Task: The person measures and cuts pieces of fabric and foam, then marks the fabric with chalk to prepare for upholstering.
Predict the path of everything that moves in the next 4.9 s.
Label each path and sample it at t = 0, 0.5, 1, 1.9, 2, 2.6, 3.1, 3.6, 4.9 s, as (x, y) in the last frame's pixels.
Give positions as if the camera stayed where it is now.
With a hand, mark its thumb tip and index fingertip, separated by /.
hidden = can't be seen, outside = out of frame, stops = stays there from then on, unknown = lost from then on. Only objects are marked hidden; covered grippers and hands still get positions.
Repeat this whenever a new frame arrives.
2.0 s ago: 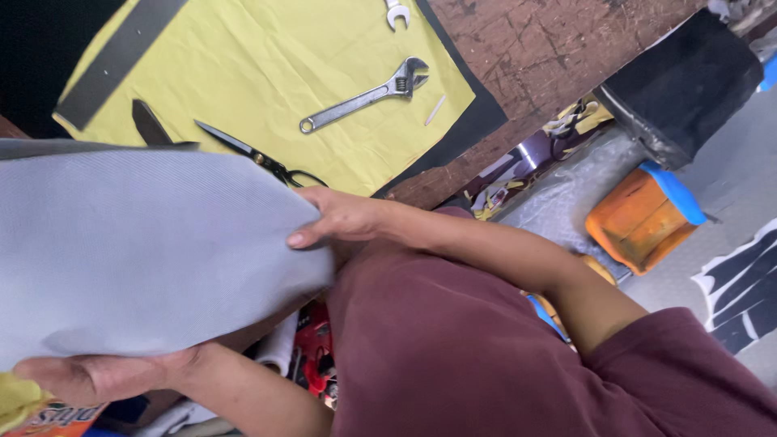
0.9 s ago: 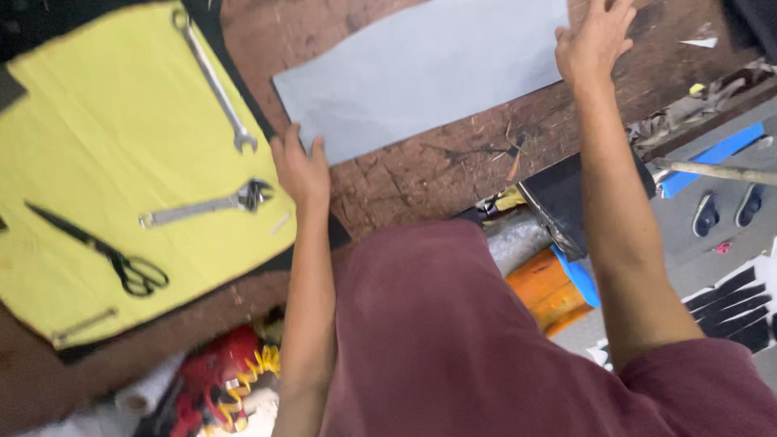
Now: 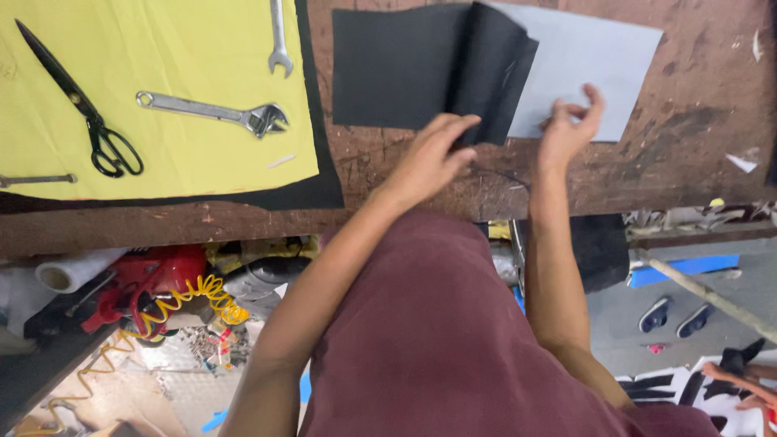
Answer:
grey fabric pieces with black backing: (486, 73) (466, 63) (459, 55) (472, 47) (472, 48) (466, 52) (463, 49) (462, 54) (526, 66)
white chalk stick: (280, 161) (253, 147) (350, 96) (361, 27) (359, 31) (354, 52) hidden hidden (548, 135)
left hand: (474, 151)/(477, 115) (253, 153)/(246, 144) (351, 113)/(353, 83) (356, 81)/(356, 8) (357, 81)/(357, 8) (350, 83)/outside (351, 89)/(344, 6) (374, 60)/(378, 22) (475, 123)/(551, 46)
right hand: (557, 99)/(588, 81) (409, 124)/(411, 110) (366, 97)/(363, 79) (385, 41)/(382, 37) (387, 42)/(384, 39) (375, 68)/(374, 61) (415, 97)/(405, 81) (459, 89)/(484, 84) (466, 134)/(485, 96)

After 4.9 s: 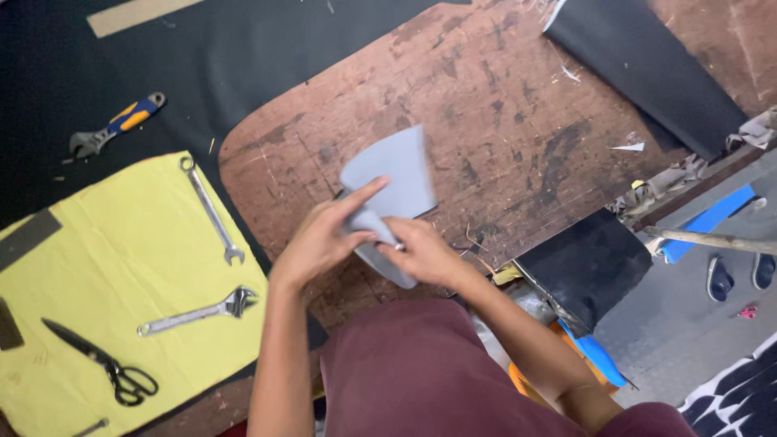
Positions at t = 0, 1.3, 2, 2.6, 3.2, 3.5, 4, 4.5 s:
grey fabric pieces with black backing: (388, 194) (369, 237) (381, 194) (380, 195) (378, 193) (379, 189) (365, 187) hidden
white chalk stick: (399, 246) hidden hidden hidden hidden hidden (376, 179) (342, 154)
left hand: (373, 248)/(387, 183) (345, 245)/(331, 224) (309, 209)/(302, 203) (309, 211)/(303, 205) (309, 211)/(304, 205) (309, 206)/(304, 200) (361, 259)/(356, 250) (315, 329)/(303, 319)
right hand: (378, 254)/(377, 223) (411, 228)/(398, 206) (408, 194)/(412, 187) (406, 193)/(407, 184) (405, 191)/(406, 183) (407, 188)/(409, 181) (388, 178)/(380, 169) (355, 140)/(352, 130)

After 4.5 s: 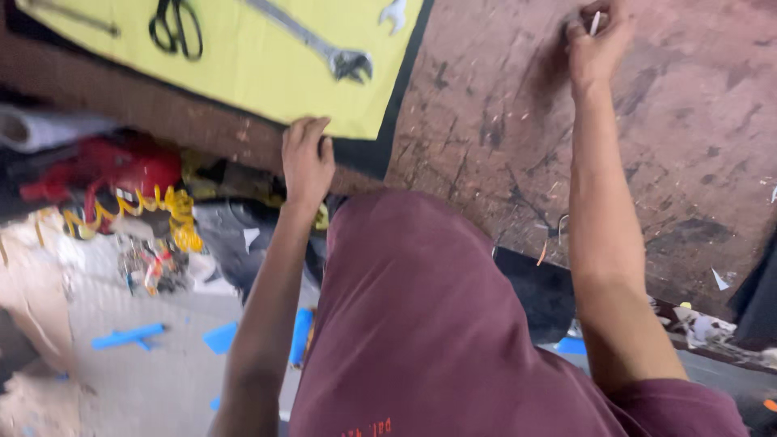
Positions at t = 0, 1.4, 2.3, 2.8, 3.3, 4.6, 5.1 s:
white chalk stick: (595, 23) (545, 61) stops
black scissors: (175, 24) (175, 24) (175, 24) (222, 53) (264, 79) (484, 182) (469, 180)
left hand: (329, 138)/(329, 118) (350, 170)/(364, 130) (353, 164)/(364, 127) unknown
right hand: (570, 26)/(583, 13) (384, 97)/(383, 60) unknown

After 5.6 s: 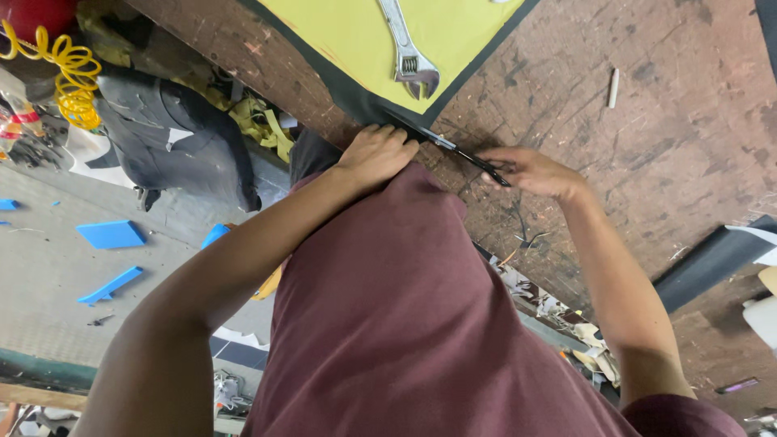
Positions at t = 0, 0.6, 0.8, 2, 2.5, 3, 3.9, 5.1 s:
black scissors: (452, 147) (413, 139) (410, 134) (382, 110) (375, 107) (397, 127) (377, 103) (469, 166)
left hand: (403, 156)/(404, 152) (405, 158)/(405, 154) (405, 160)/(407, 159) (331, 99)/(328, 88) (328, 86)/(324, 80) (267, 34)/(259, 17) (285, 30)/(292, 32) (328, 109)/(370, 73)
right hand: (485, 183)/(471, 159) (462, 176)/(443, 150) (459, 177)/(440, 152) (440, 161)/(415, 139) (434, 159)/(408, 143) (457, 166)/(439, 170) (436, 161)/(411, 137) (507, 211)/(494, 201)

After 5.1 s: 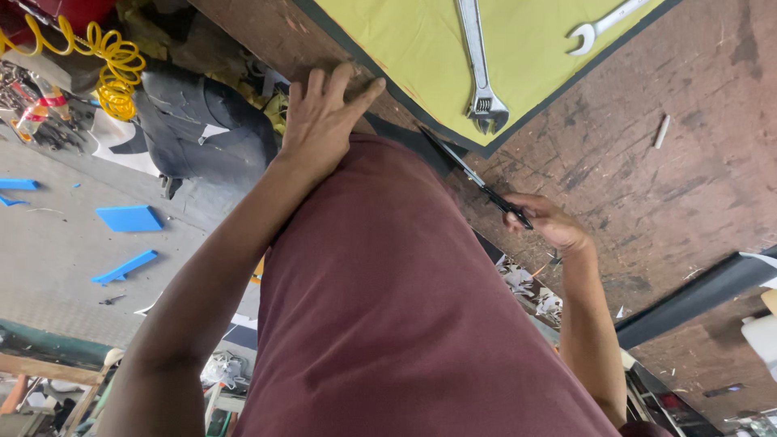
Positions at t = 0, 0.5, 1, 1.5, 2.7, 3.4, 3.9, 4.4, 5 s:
black scissors: (476, 180) (487, 187) (540, 182) (492, 139) (470, 131) (457, 128) (447, 130) (432, 120) (427, 117)
black fabric scrap: (403, 137) (418, 139) (433, 134) (405, 151) stops
left hand: (336, 119)/(379, 84) (356, 135)/(380, 118) (383, 141)/(410, 137) (375, 124)/(387, 117) (364, 105)/(370, 92) (367, 109)/(374, 96) stops
right hand: (507, 218)/(494, 207) (517, 221)/(503, 211) (601, 225)/(559, 201) (540, 181)/(515, 161) (510, 168)/(489, 145) (499, 170)/(479, 145) (482, 168)/(462, 148) (462, 162)/(447, 144) (451, 153)/(439, 142)

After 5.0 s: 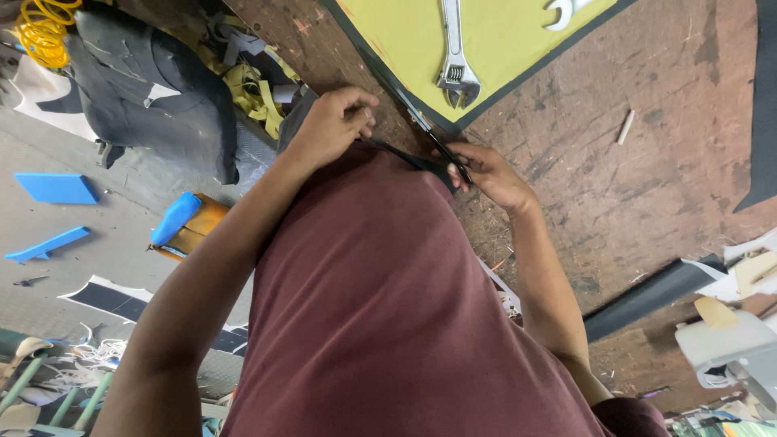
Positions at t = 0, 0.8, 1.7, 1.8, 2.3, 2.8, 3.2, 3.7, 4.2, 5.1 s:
black scissors: (425, 127) (423, 122) (420, 114) (422, 116) (414, 108) (403, 97) (398, 101) (396, 94) (387, 81) (383, 88)
left hand: (368, 113)/(374, 104) (363, 103)/(371, 94) (348, 93)/(355, 82) (346, 91)/(354, 81) (340, 85)/(347, 74) (335, 78)/(341, 68) (301, 43)/(307, 29) (298, 30)/(302, 16) (297, 26)/(307, 19) (279, 16)/(284, 3)
right hand: (445, 166)/(433, 153) (444, 167)/(434, 151) (450, 165)/(432, 142) (448, 161)/(432, 143) (441, 149)/(424, 134) (427, 142)/(411, 126) (427, 145)/(409, 129) (424, 144)/(407, 124) (410, 128)/(394, 112) (410, 131)/(395, 116)

